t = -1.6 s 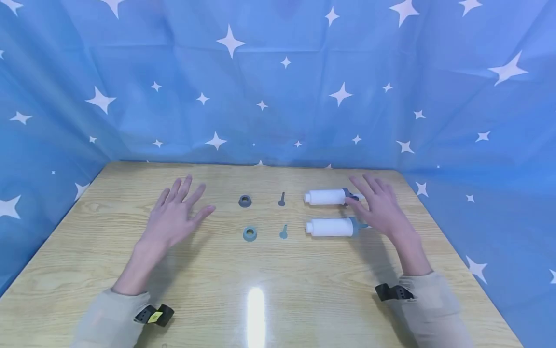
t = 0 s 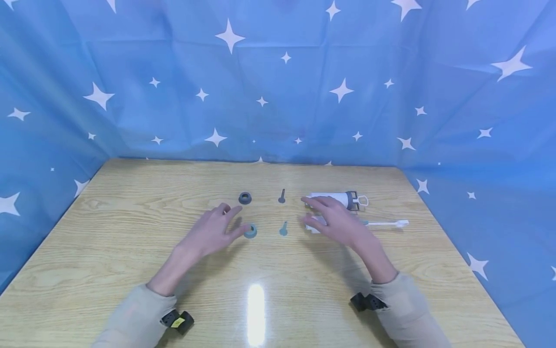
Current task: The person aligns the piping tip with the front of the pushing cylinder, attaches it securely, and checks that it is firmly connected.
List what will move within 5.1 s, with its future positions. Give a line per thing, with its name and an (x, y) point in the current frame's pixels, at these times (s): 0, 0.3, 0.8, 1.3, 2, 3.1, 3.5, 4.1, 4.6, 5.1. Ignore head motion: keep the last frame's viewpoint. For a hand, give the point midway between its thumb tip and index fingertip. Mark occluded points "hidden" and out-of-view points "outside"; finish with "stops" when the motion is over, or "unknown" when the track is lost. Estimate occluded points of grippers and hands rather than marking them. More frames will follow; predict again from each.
teal coupling ring: (251, 231) (251, 231) (251, 231) (250, 230) (259, 224) (273, 219) (274, 219) (274, 217) (279, 224) (278, 226)
teal piping tip: (284, 229) (284, 229) (284, 229) (285, 230) (289, 221) (287, 220) (285, 221) (279, 219) (265, 226) (263, 225)
left hand: (251, 217) (255, 222) (261, 227) (261, 230) (268, 226) (281, 221) (282, 222) (282, 221) (287, 227) (288, 228)
right hand: (309, 210) (300, 217) (292, 225) (292, 229) (294, 220) stops

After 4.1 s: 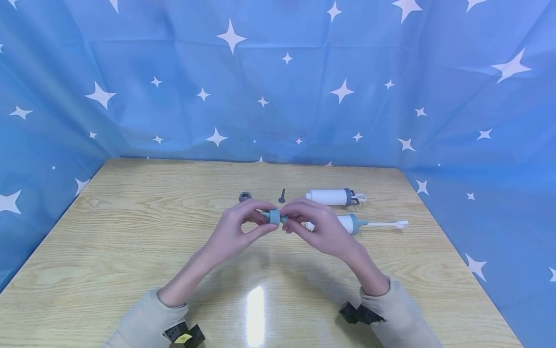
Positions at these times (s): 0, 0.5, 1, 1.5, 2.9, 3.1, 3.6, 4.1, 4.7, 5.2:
teal piping tip: (280, 218) (266, 225) (264, 224) (261, 221) stops
white piping syringe with teal collar: (343, 223) (343, 223) (343, 223) (343, 223) (334, 225) (334, 225) (334, 223) (330, 218) (320, 222) (312, 224)
right hand: (289, 221) (291, 221) (291, 221) (294, 221) (339, 222) (342, 224) (342, 226) (337, 222) (328, 225) (320, 227)

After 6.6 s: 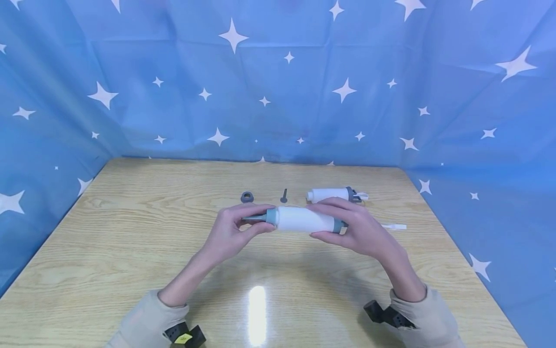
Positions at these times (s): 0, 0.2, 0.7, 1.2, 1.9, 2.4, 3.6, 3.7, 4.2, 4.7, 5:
left hand: (280, 219) (279, 218) (276, 214) stops

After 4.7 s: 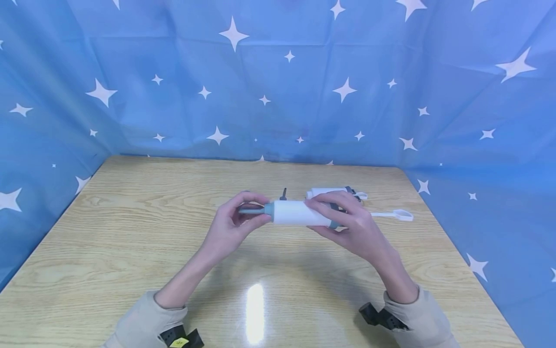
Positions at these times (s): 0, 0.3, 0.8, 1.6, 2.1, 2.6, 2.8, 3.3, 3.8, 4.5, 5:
teal coupling ring: (269, 210) (270, 210) (269, 212) (267, 214) (267, 217) (266, 215) (268, 216) (268, 219) (266, 226) stops
teal piping tip: (252, 211) (254, 212) (252, 214) (252, 218) (254, 219) (253, 217) (257, 218) (258, 220) (258, 227) stops
white piping syringe with teal collar: (308, 214) (309, 213) (308, 215) (307, 216) (305, 220) (303, 218) (303, 218) (299, 223) (296, 228) stops
left hand: (275, 212) (277, 211) (277, 214) (278, 218) (278, 221) (278, 218) (279, 218) (277, 221) (275, 229) (272, 224) (258, 209)
right hand: (316, 218) (317, 217) (315, 219) (313, 220) (312, 224) (309, 222) (309, 222) (307, 225) (304, 229) (302, 224) (305, 209)

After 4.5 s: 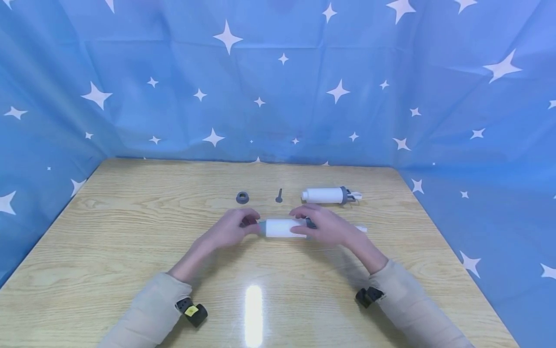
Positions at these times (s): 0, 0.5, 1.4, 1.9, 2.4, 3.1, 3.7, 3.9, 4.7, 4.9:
dark gray coupling ring: (242, 197) (242, 197) (242, 197) (241, 198) (242, 201) (251, 196) (258, 198) (261, 200) (266, 207) (267, 207)
dark gray piping tip: (280, 196) (280, 196) (280, 196) (279, 197) (279, 201) (282, 194) (283, 195) (282, 199) (278, 210) (276, 211)
left hand: (267, 224) (253, 210) (241, 199) (250, 194) (253, 202) (260, 197) (267, 202) (269, 204) (275, 211) (276, 212)
right hand: (298, 223) (300, 209) (288, 195) (285, 201) (283, 205) (286, 193) (291, 199) (291, 202) (285, 213) (285, 213)

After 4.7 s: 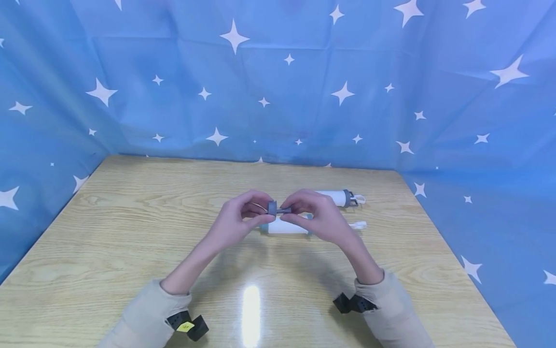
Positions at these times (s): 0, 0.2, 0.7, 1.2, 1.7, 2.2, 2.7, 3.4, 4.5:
dark gray coupling ring: (272, 208) (273, 208) (276, 210) (278, 214) (281, 218) (280, 218) (276, 213) (274, 212) (271, 210)
dark gray piping tip: (283, 211) (281, 212) (278, 211) (268, 212) (265, 220) (265, 220) (261, 215) (259, 214) (255, 212)
left hand: (279, 212) (280, 213) (283, 214) (286, 216) (290, 221) (289, 221) (284, 217) (282, 215) (278, 214)
right hand: (289, 214) (289, 214) (289, 213) (290, 213) (291, 213) (289, 212) (288, 208) (308, 199) (336, 197)

